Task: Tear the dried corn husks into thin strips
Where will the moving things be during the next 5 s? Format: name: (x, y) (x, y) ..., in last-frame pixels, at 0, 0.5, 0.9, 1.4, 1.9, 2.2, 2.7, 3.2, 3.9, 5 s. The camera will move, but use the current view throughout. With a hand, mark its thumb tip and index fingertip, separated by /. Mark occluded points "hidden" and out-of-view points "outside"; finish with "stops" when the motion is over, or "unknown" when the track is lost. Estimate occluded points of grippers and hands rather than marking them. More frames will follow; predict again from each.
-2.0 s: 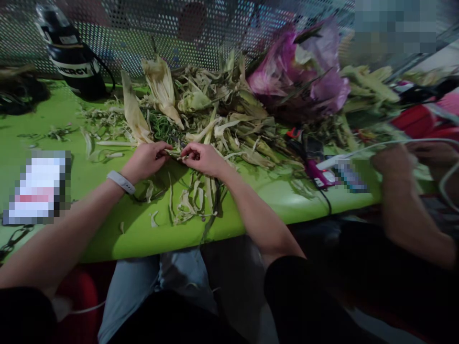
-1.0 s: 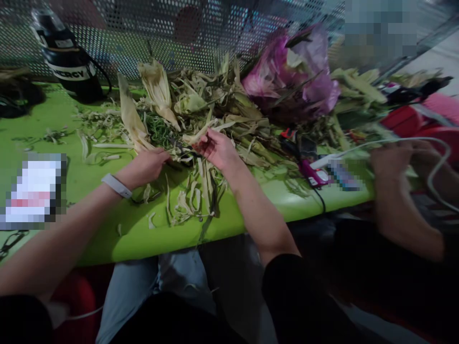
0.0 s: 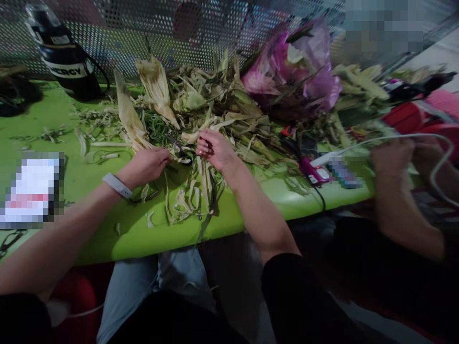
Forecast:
small knotted corn husk strip: (176, 159) (177, 152) (175, 150) (178, 152) (179, 153) (178, 151) (179, 153) (174, 154) (164, 145) (145, 126)
left hand: (167, 161)/(168, 167) (171, 152)/(166, 155) (172, 150)/(167, 154) (181, 158)/(178, 167) (179, 152)/(175, 166) (174, 150)/(174, 158) (178, 162)/(177, 149) (180, 165)/(169, 143) (166, 141)/(162, 141) (143, 125)/(144, 121)
right hand: (193, 130)/(204, 138) (189, 134)/(196, 141) (177, 146)/(180, 148) (177, 143)/(182, 151) (178, 142)/(181, 152) (178, 143)/(182, 149) (175, 144)/(181, 150) (175, 145)/(182, 149) (169, 151)/(169, 148) (185, 159)/(190, 155)

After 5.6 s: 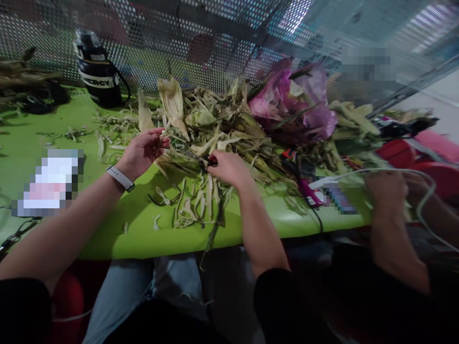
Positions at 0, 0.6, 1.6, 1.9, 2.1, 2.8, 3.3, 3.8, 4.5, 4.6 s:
small knotted corn husk strip: (164, 136) (160, 124) (124, 93) (134, 90) (171, 178) (168, 139) (167, 134) (173, 142) stops
black-handled scissors: (201, 161) (213, 136) (232, 123) (226, 124) (226, 123) (230, 127) (203, 153) (200, 156) stops
left hand: (159, 136)/(162, 133) (155, 133)/(157, 125) (118, 109)/(113, 99) (127, 106)/(123, 96) (171, 157)/(164, 165) (154, 139)/(163, 132) (158, 137)/(160, 131) (165, 141)/(172, 139) (170, 143)/(174, 141) (174, 146)/(176, 143)
right hand: (211, 168)/(209, 162) (218, 147)/(220, 139) (225, 141)/(226, 135) (223, 139)/(220, 130) (224, 137)/(216, 129) (234, 134)/(214, 136) (199, 161)/(199, 158) (197, 167)/(199, 164) stops

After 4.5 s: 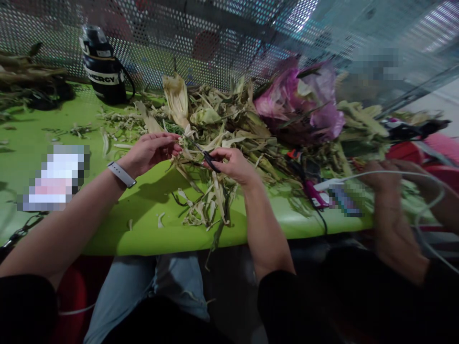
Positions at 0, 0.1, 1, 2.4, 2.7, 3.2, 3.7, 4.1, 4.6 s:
small knotted corn husk strip: (181, 140) (181, 142) (181, 153) (169, 134) (175, 136) (178, 138) (177, 139) (177, 139) (168, 134)
black-handled scissors: (205, 155) (204, 156) (200, 163) (203, 155) (201, 154) (199, 152) (201, 152) (200, 153) (208, 152)
left hand: (175, 140)/(180, 139) (180, 144)/(181, 141) (184, 151)/(182, 151) (174, 135)/(171, 132) (175, 137)/(172, 135) (177, 142)/(176, 139) (177, 142)/(176, 139) (179, 145)/(177, 141) (171, 137)/(172, 132)
right hand: (201, 166)/(204, 164) (201, 166)/(203, 165) (196, 173)/(203, 172) (198, 167)/(206, 171) (196, 167)/(207, 166) (196, 164)/(204, 157) (197, 165)/(205, 163) (198, 163)/(204, 157) (202, 161)/(206, 166)

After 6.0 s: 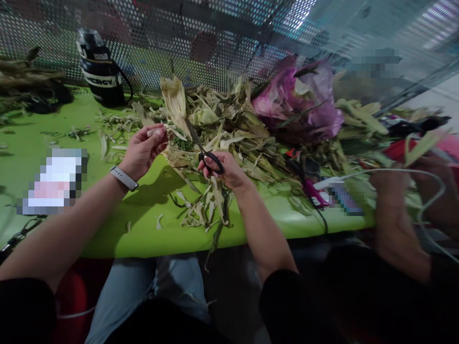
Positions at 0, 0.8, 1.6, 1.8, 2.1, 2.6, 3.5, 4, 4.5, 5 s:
small knotted corn husk strip: (158, 132) (166, 140) (167, 141) (165, 141) (169, 140) (162, 136) (166, 138) (163, 138) stops
black-handled scissors: (202, 152) (193, 156) (195, 154) (201, 148) (197, 149) (197, 153) (194, 154) (195, 155) (194, 157) (199, 148)
left hand: (166, 132)/(162, 129) (171, 136)/(166, 136) (172, 138)/(165, 138) (168, 137)/(162, 136) (171, 146)/(168, 138) (171, 141)/(161, 133) (175, 143)/(164, 136) (173, 142)/(163, 135) stops
right hand: (203, 159)/(199, 170) (192, 157)/(190, 176) (188, 159)/(191, 171) (198, 149)/(197, 165) (193, 152)/(195, 166) (193, 155)/(194, 170) (191, 154)/(191, 173) (191, 157)/(195, 173) (186, 164)/(195, 174) (194, 154)/(199, 169)

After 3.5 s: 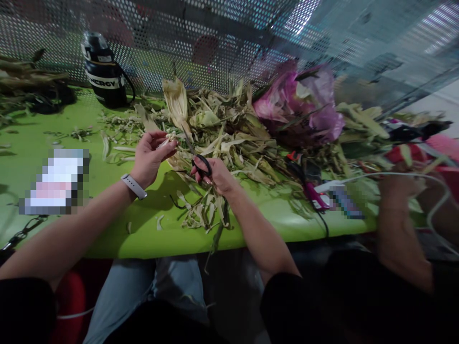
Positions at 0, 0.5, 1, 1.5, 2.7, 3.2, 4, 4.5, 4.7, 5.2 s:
small knotted corn husk strip: (168, 140) (164, 140) (163, 139) (162, 138) (175, 142) (175, 134) (175, 135) (176, 134) (176, 134) (172, 137)
left hand: (176, 144)/(165, 138) (174, 143)/(165, 136) (174, 142)/(165, 135) (173, 142)/(162, 135) (177, 144)/(177, 149) (177, 139)/(175, 145) (178, 140)/(175, 148) (178, 141)/(174, 147) (178, 141)/(175, 147) (176, 142)/(171, 146)
right hand: (192, 156)/(192, 174) (192, 159)/(196, 175) (187, 165)/(196, 176) (196, 156)/(200, 171) (192, 161)/(198, 173) (188, 172)/(195, 178) stops

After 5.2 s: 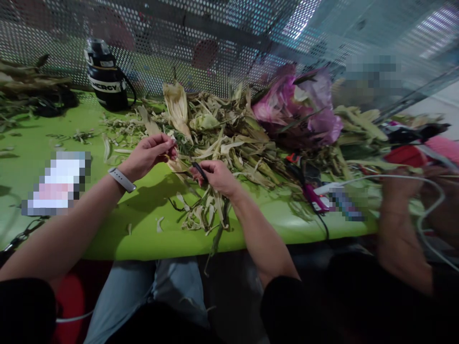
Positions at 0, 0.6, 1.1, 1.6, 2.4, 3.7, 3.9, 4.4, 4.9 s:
small knotted corn husk strip: (173, 140) (162, 142) hidden hidden hidden hidden hidden hidden hidden
black-handled scissors: (194, 164) (203, 158) (207, 156) (201, 152) (200, 162) (194, 160) (195, 161) (210, 154) (202, 158)
left hand: (176, 145)/(171, 148) (161, 148)/(148, 153) (160, 128)/(162, 128) (158, 124)/(156, 118) (136, 141)/(133, 134) (140, 69)/(132, 67) (149, 117)/(146, 108) (161, 165)/(165, 154) (156, 160)/(154, 151)
right hand: (187, 172)/(196, 179) (195, 163)/(200, 172) (200, 159)/(206, 163) (198, 162)/(202, 165) (196, 167)/(201, 169) (196, 171)/(198, 171) (196, 170)/(198, 169) (202, 155)/(205, 161) (201, 165)/(207, 162)

